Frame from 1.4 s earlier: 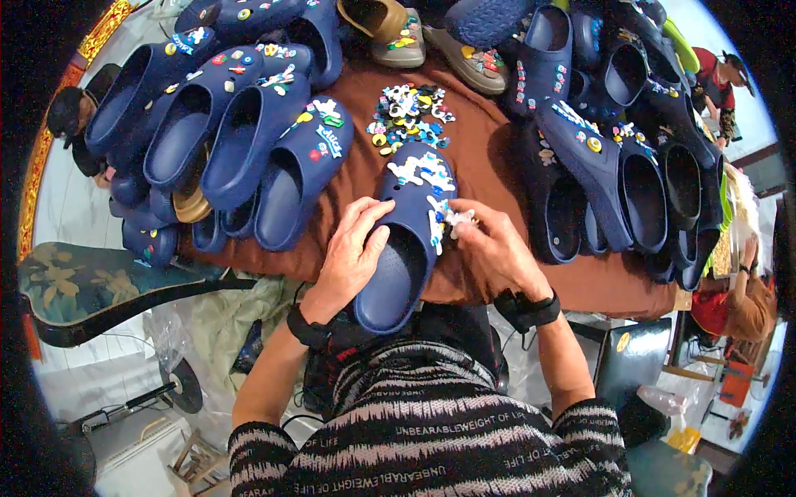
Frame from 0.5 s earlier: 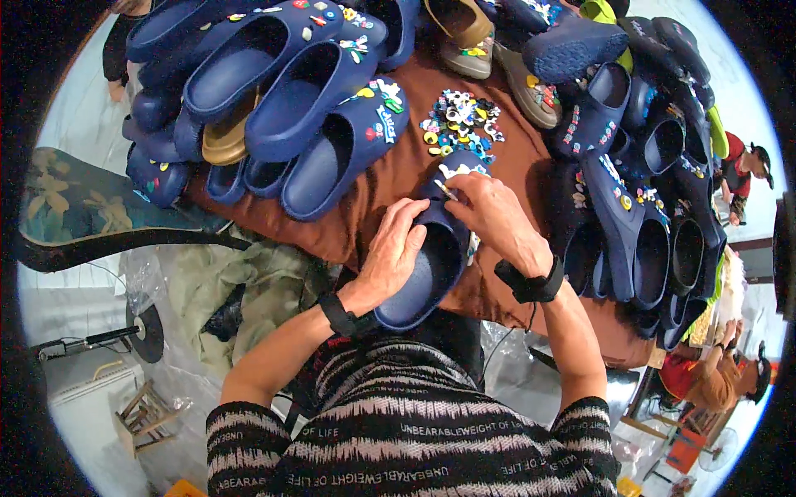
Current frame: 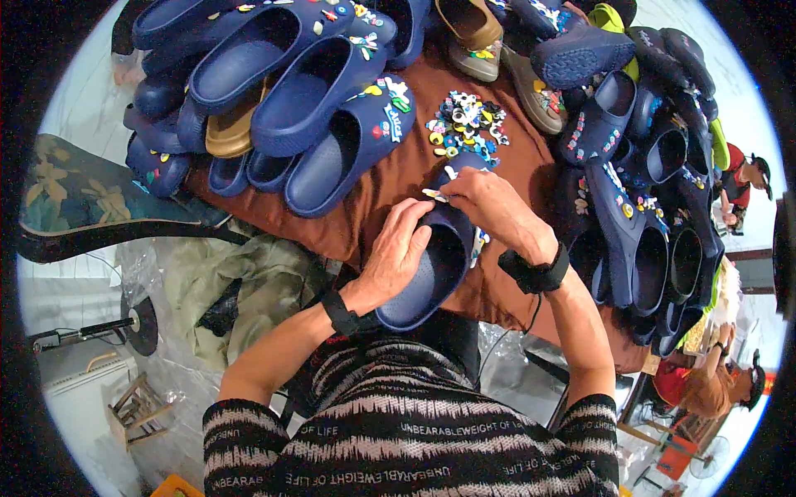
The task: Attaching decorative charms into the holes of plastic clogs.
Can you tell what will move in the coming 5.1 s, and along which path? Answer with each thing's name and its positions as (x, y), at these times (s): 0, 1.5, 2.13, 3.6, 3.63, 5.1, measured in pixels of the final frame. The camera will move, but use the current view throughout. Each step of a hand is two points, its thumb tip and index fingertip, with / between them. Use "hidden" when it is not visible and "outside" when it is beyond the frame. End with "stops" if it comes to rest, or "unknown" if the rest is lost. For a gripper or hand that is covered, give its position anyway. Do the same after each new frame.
navy clog with white rabbit charms: (437, 246) (431, 241) (432, 239) (432, 240) (433, 239) (427, 192)
white and blue rabbit charm: (435, 195) (441, 198) (442, 199) (442, 199) (443, 199) (420, 158)
left hand: (425, 229)/(425, 205) (428, 200)/(428, 179) (430, 198)/(438, 185) (433, 198)/(440, 190) (431, 196)/(439, 187) (381, 213)/(382, 180)
right hand: (452, 200)/(450, 199) (495, 261)/(494, 250) (452, 279)/(466, 247) (451, 279)/(465, 246) (452, 279)/(466, 247) (674, 482)/(671, 477)

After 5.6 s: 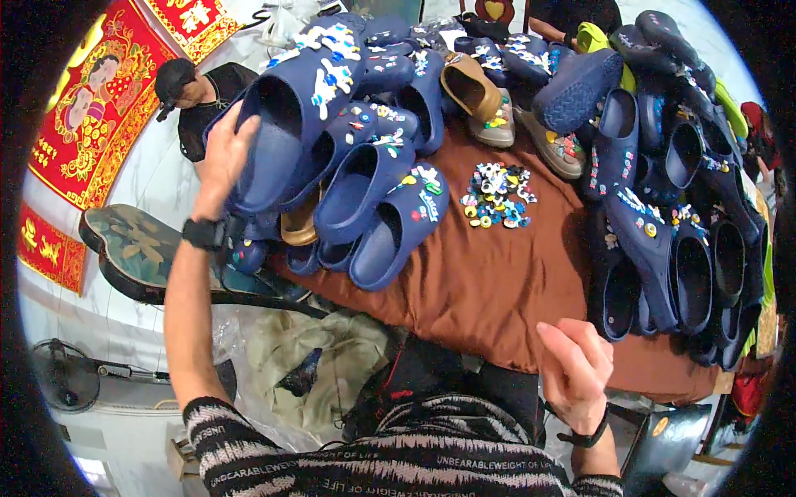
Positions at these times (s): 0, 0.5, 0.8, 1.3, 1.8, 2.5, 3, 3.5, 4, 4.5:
navy clog with lettering and yellow charm: (644, 246) (644, 246) (644, 246) (644, 246) (644, 246) (639, 249) (655, 250) (650, 247) (615, 263) (555, 272)
navy clog with white size sticker: hidden hidden hidden hidden hidden hidden hidden hidden (634, 288) (608, 269)
left hand: (256, 119)/(252, 101) (261, 113)/(253, 103) (261, 121)/(257, 111) (308, 165)/(317, 151) (455, 306)/(464, 303) (459, 307)/(466, 301) (457, 308)/(465, 304) (469, 308)/(477, 301) (598, 305)/(582, 276) (547, 286)/(542, 279)
right hand: (541, 355)/(540, 331) (534, 349)/(531, 332) (528, 353)/(523, 336) (519, 353)/(520, 338) (627, 338)/(632, 324) (651, 305)/(651, 307) (663, 289)/(662, 294) (667, 277)/(664, 290) (599, 322)/(613, 310) (622, 318)/(629, 310)

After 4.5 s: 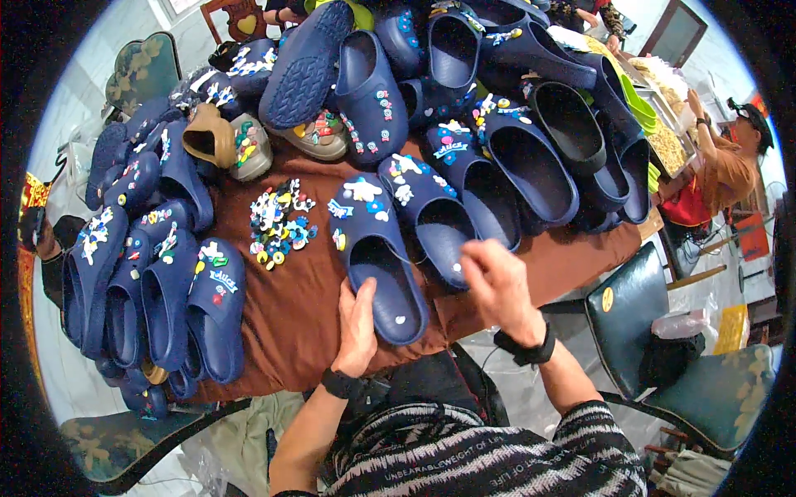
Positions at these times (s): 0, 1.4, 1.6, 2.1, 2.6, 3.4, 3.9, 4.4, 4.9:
navy clog with lettering and yellow charm: (377, 255) (377, 267) (367, 282) (305, 323) (298, 326) (292, 319) (284, 325) (282, 329) (282, 343)
navy clog with white size sticker: (429, 217) (430, 230) (428, 248) (365, 310) (368, 310) (356, 310) (337, 318) stops
white cartoon figure charm: (405, 165) (406, 172) (402, 188) (338, 253) (341, 253) (339, 249) (322, 257) (318, 256) (315, 251)
blue flower charm: hidden hidden hidden (364, 307) (367, 310) (356, 311) (331, 322) (317, 332) (317, 332)
small yellow and pink charm: hidden hidden hidden (311, 285) (314, 288) (307, 284) (287, 291) (276, 295) (276, 295)
small round blue charm: hidden hidden hidden hidden hidden (352, 263) (333, 272) (327, 276) (327, 276)
small pink and blue charm: hidden hidden hidden (352, 292) (353, 295) (346, 299) (323, 308) (308, 321) (308, 321)
small white oval charm: (403, 194) (395, 204) (387, 219) (319, 304) (322, 304) (313, 300) (292, 308) (283, 313) (283, 313)
left hand: (370, 279)/(368, 270) (372, 289)/(360, 279) (359, 306)/(345, 290) (301, 354)/(275, 339) (292, 357)/(273, 338) (322, 340)/(314, 341) (326, 345)/(306, 343) (325, 358)/(303, 345) (318, 334)/(307, 305)
right hand: (463, 264)/(466, 252) (455, 225)/(461, 212) (456, 244)/(459, 225) (396, 319)/(395, 281) (398, 315)/(396, 274) (383, 320)/(390, 274) (361, 337)/(372, 286) (362, 289)/(362, 273) (310, 261)/(308, 244)

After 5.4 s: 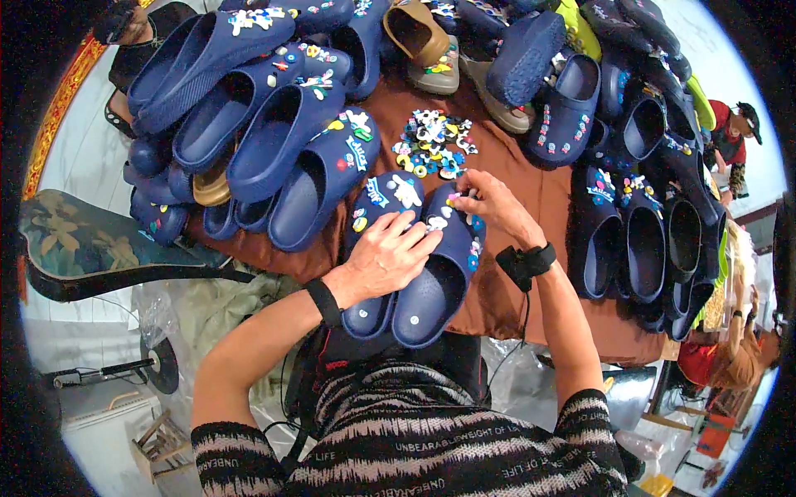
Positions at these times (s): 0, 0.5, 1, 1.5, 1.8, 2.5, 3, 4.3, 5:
white cartoon figure charm: (470, 195) (473, 206) (472, 180) (472, 155) (471, 141) (467, 133) stops
right hand: (453, 204)/(461, 193) (465, 211)/(466, 206) (456, 197)/(455, 180) (450, 211)/(455, 200) (461, 142)/(466, 124) (453, 204)/(460, 201) (458, 206)/(470, 202) (452, 209)/(467, 205) (450, 216)/(462, 220)

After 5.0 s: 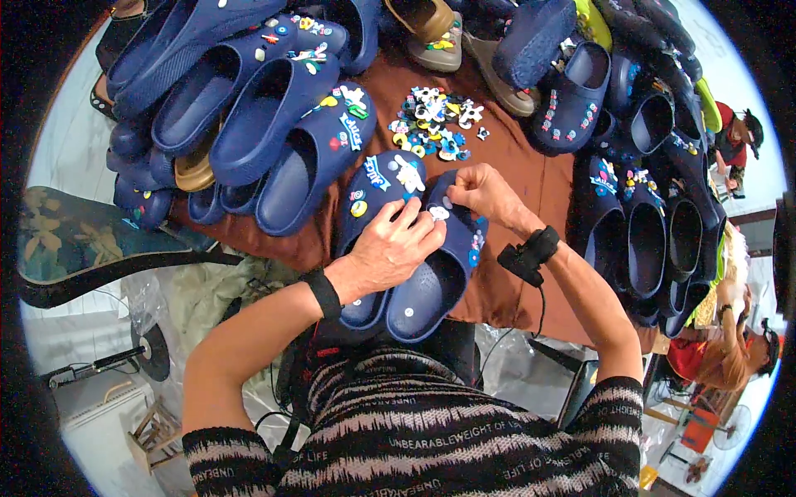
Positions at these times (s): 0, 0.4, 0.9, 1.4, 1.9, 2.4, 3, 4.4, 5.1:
small yellow and pink charm: (450, 193) (444, 152) hidden hidden hidden hidden hidden hidden hidden
right hand: (449, 199)/(462, 204) (446, 151)/(456, 166) (485, 211)/(475, 198) (483, 233)/(483, 217) (479, 250)/(478, 234) (492, 224)/(491, 228) (475, 180)/(472, 171) (466, 266)/(474, 253) (461, 232)/(475, 238)

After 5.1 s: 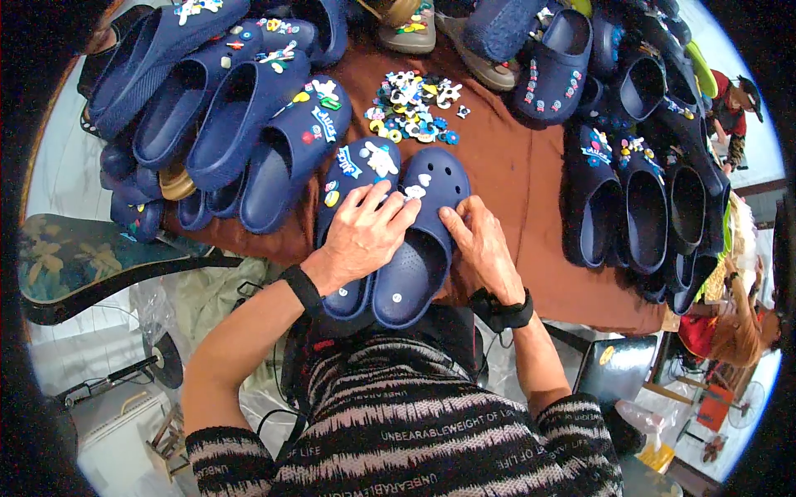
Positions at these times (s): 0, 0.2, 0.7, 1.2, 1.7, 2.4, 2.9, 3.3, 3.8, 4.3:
blue flower charm: (453, 236) (453, 235) (453, 231) (464, 211) (476, 189) (461, 110) (461, 110) hidden hidden hidden
left hand: (399, 228)/(415, 201) (397, 227)/(414, 200) (396, 225)/(412, 198) (396, 226)/(412, 199) (395, 225)/(409, 199) (397, 225)/(411, 198) (398, 226)/(413, 199) (400, 224)/(415, 192) (397, 229)/(399, 208) (398, 230)/(399, 208)
right hand: (441, 214)/(460, 220) (453, 213)/(460, 219) (472, 220)/(464, 224) (453, 225)/(456, 227) (486, 177)/(475, 185) (434, 182)/(422, 165) (430, 183)/(429, 170) (434, 128)/(436, 117) (421, 193)/(400, 192) (421, 199)/(413, 192)

